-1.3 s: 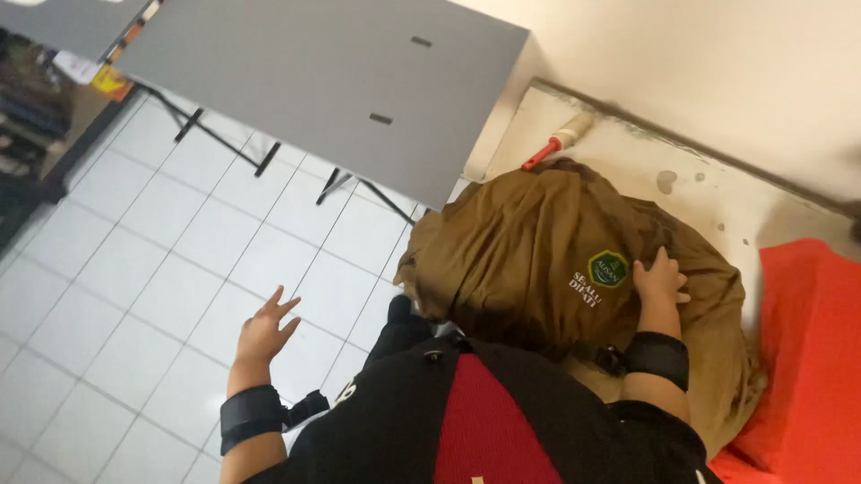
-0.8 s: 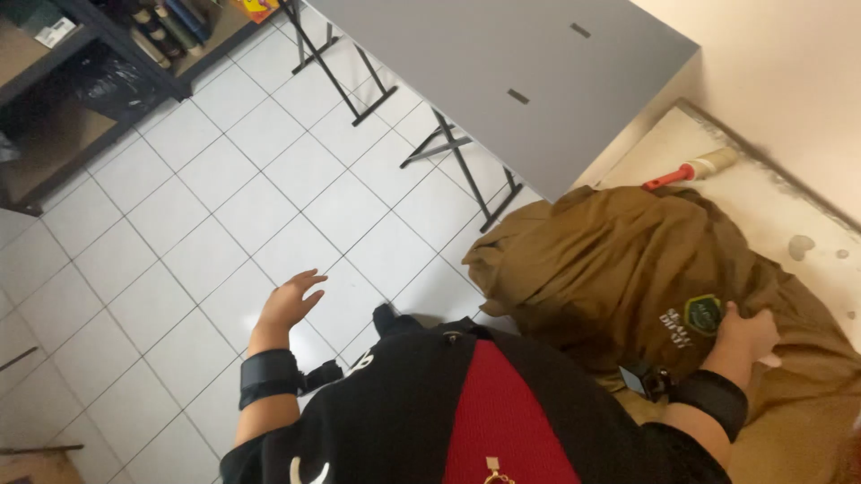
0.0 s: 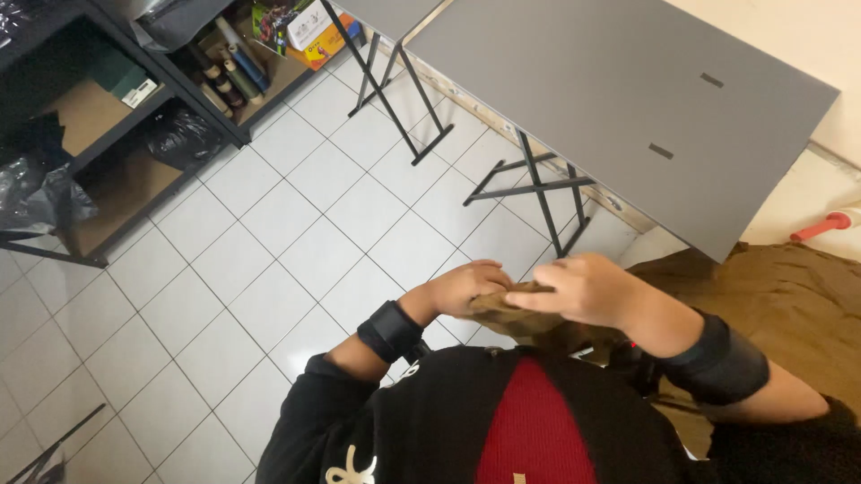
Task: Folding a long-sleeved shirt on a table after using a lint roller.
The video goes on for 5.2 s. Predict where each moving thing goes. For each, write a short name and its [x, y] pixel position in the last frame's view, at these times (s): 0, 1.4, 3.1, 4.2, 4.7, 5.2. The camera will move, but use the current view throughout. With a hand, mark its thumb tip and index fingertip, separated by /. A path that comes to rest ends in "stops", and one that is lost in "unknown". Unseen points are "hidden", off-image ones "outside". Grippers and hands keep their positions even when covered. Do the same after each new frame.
brown long-sleeved shirt: [552, 320] [754, 263] outside [783, 146] [785, 178] [813, 177]
red-handled lint roller: [837, 221] [837, 221] hidden outside outside outside
left hand: [496, 313]/[510, 298] [699, 288]/[724, 253] outside [615, 110]/[651, 54] [596, 170]/[611, 128] [584, 148]/[602, 110]
right hand: [547, 292]/[510, 296] [829, 170]/[849, 134] unknown

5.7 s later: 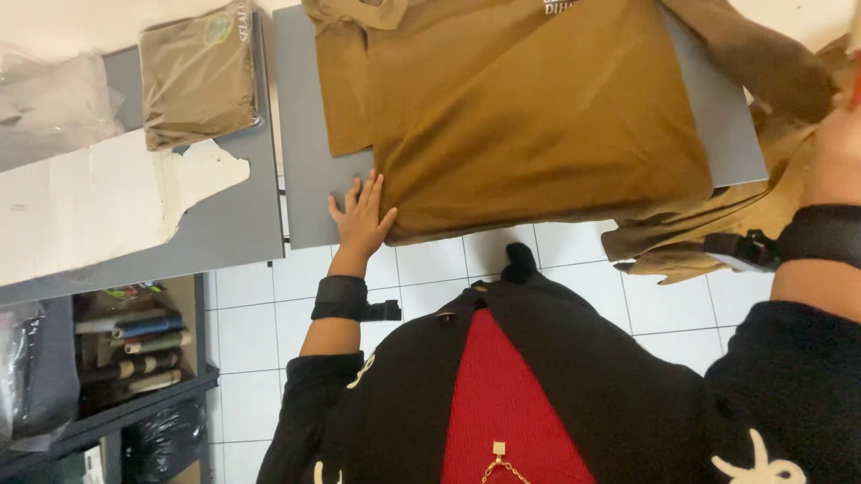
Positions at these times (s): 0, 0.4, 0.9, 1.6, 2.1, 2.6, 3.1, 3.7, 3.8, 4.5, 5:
brown long-sleeved shirt: [518, 108] [517, 104] [511, 101] [502, 109] [506, 122] [499, 136] [485, 122] [470, 112] [477, 115] [488, 138] [481, 131]
red-handled lint roller: [853, 89] [639, 122] [659, 93] [656, 79] [499, 167] [621, 149] [525, 178] [523, 170] [469, 185] [465, 168] [633, 133]
left hand: [393, 210]/[377, 176] [391, 188]/[383, 158] [394, 202]/[383, 163] [389, 210]/[378, 168] [389, 197]/[384, 168] [385, 197]/[373, 175] [381, 206]/[366, 163] [372, 198]/[365, 184] [372, 199]/[364, 174] stops
right hand: [722, 133]/[734, 134] [654, 167]/[677, 145] [656, 144]/[678, 111] [661, 133]/[675, 109] [522, 204]/[523, 179] [611, 200]/[625, 164] [547, 215]/[550, 194] [543, 205]/[547, 193] [504, 219]/[499, 196] [496, 211]/[486, 180] [612, 169]/[637, 142]

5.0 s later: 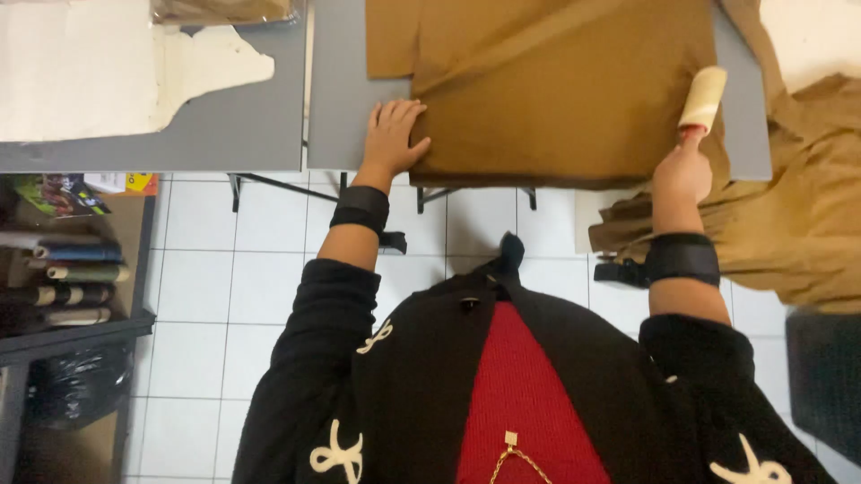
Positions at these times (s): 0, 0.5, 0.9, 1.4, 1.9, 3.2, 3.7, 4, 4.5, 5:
brown long-sleeved shirt: [565, 78] [563, 61] [564, 70] [551, 92] [559, 106] [555, 129] [556, 107] [573, 97] [571, 66] [571, 73]
red-handled lint roller: [698, 110] [524, 107] [681, 95] [592, 112] [692, 126] [502, 120] [608, 101] [505, 118] [743, 125] [738, 132]
left hand: [427, 141]/[420, 107] [421, 145]/[415, 112] [423, 145]/[418, 110] [419, 141]/[414, 113] [426, 145]/[421, 123] [425, 140]/[428, 106] [423, 140]/[426, 105] [425, 137]/[427, 112] [421, 160]/[421, 133] [430, 193]/[424, 158]
right hand: [670, 145]/[699, 121] [542, 152]/[547, 122] [652, 133]/[683, 107] [589, 159]/[607, 133] [664, 165]/[689, 152] [514, 165]/[519, 136] [587, 146]/[605, 120] [532, 157]/[535, 131] [711, 165]/[751, 151] [728, 173]/[747, 171]

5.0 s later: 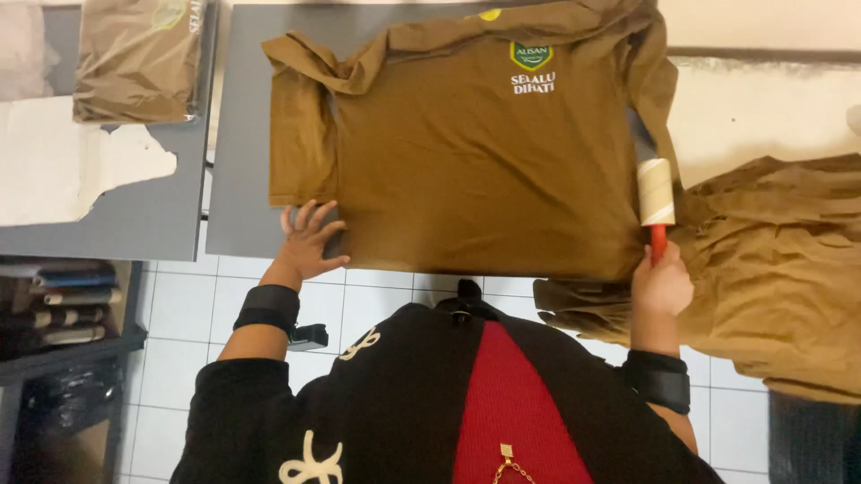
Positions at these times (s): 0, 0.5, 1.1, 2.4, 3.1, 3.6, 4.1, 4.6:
brown long-sleeved shirt: [484, 148] [479, 165] [473, 144] [465, 141] [463, 131] [468, 141] [464, 119] [478, 84]
red-handled lint roller: [657, 208] [541, 231] [443, 162] [541, 165] [543, 168] [527, 202] [556, 143] [566, 52]
left hand: [347, 260]/[341, 227] [352, 245]/[355, 219] [353, 219]/[348, 181] [345, 198]/[339, 165] [338, 197]/[335, 170] [332, 204]/[333, 198] [339, 145]/[346, 137] [340, 28]/outside
right hand: [647, 249]/[666, 248] [564, 260]/[572, 242] [460, 207]/[470, 183] [529, 209]/[554, 186] [541, 215]/[565, 205] [541, 240]/[550, 221] [586, 173]/[594, 165] [605, 71]/[599, 58]

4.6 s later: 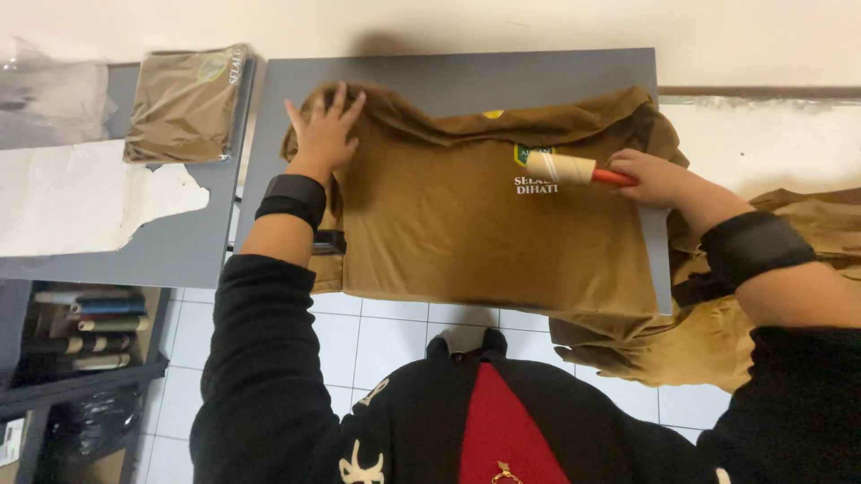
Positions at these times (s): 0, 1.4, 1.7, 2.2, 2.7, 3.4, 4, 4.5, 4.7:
brown long-sleeved shirt: [491, 202] [496, 176] [478, 186] [490, 205] [473, 207] [456, 228] [449, 230] [466, 224] [469, 218]
red-handled lint roller: [577, 171] [581, 65] [586, 219] [576, 263] [412, 231] [417, 215] [539, 192] [560, 198] [613, 181]
left hand: [359, 153]/[366, 111] [383, 128]/[379, 82] [292, 209]/[266, 184] [226, 211]/[214, 193] [360, 284]/[353, 249] [353, 300]/[346, 263] [343, 296]/[341, 267] [340, 303]/[346, 264] [342, 298]/[347, 259]
right hand: [618, 191]/[611, 177] [605, 102]/[612, 90] [617, 248]/[615, 224] [578, 297]/[593, 272] [439, 270]/[442, 246] [441, 256]/[446, 225] [534, 234]/[553, 210] [570, 240]/[584, 220] [608, 227]/[624, 207]

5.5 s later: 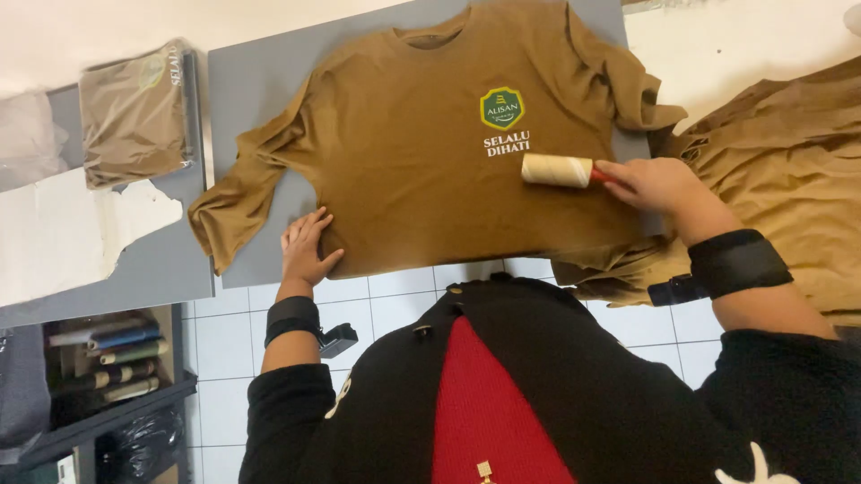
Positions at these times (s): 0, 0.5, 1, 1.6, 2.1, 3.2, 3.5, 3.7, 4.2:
brown long-sleeved shirt: [451, 148] [452, 159] [440, 170] [439, 160] [422, 161] [434, 152] [442, 154] [443, 154] [454, 154]
red-handled lint roller: [570, 172] [561, 185] [538, 191] [480, 140] [382, 146] [509, 41] [471, 146] [578, 83] [603, 110]
left hand: [343, 253]/[330, 219] [337, 255]/[325, 221] [342, 264]/[328, 231] [337, 270]/[335, 235] [335, 265]/[333, 232] [331, 262]/[329, 226] [322, 258]/[322, 224] stops
right hand: [614, 181]/[607, 158] [604, 187]/[594, 167] [581, 190]/[567, 171] [510, 163]/[520, 148] [415, 164]/[420, 144] [519, 81]/[533, 64] [516, 157]/[502, 135] [589, 123]/[600, 108] [628, 148]/[634, 128]

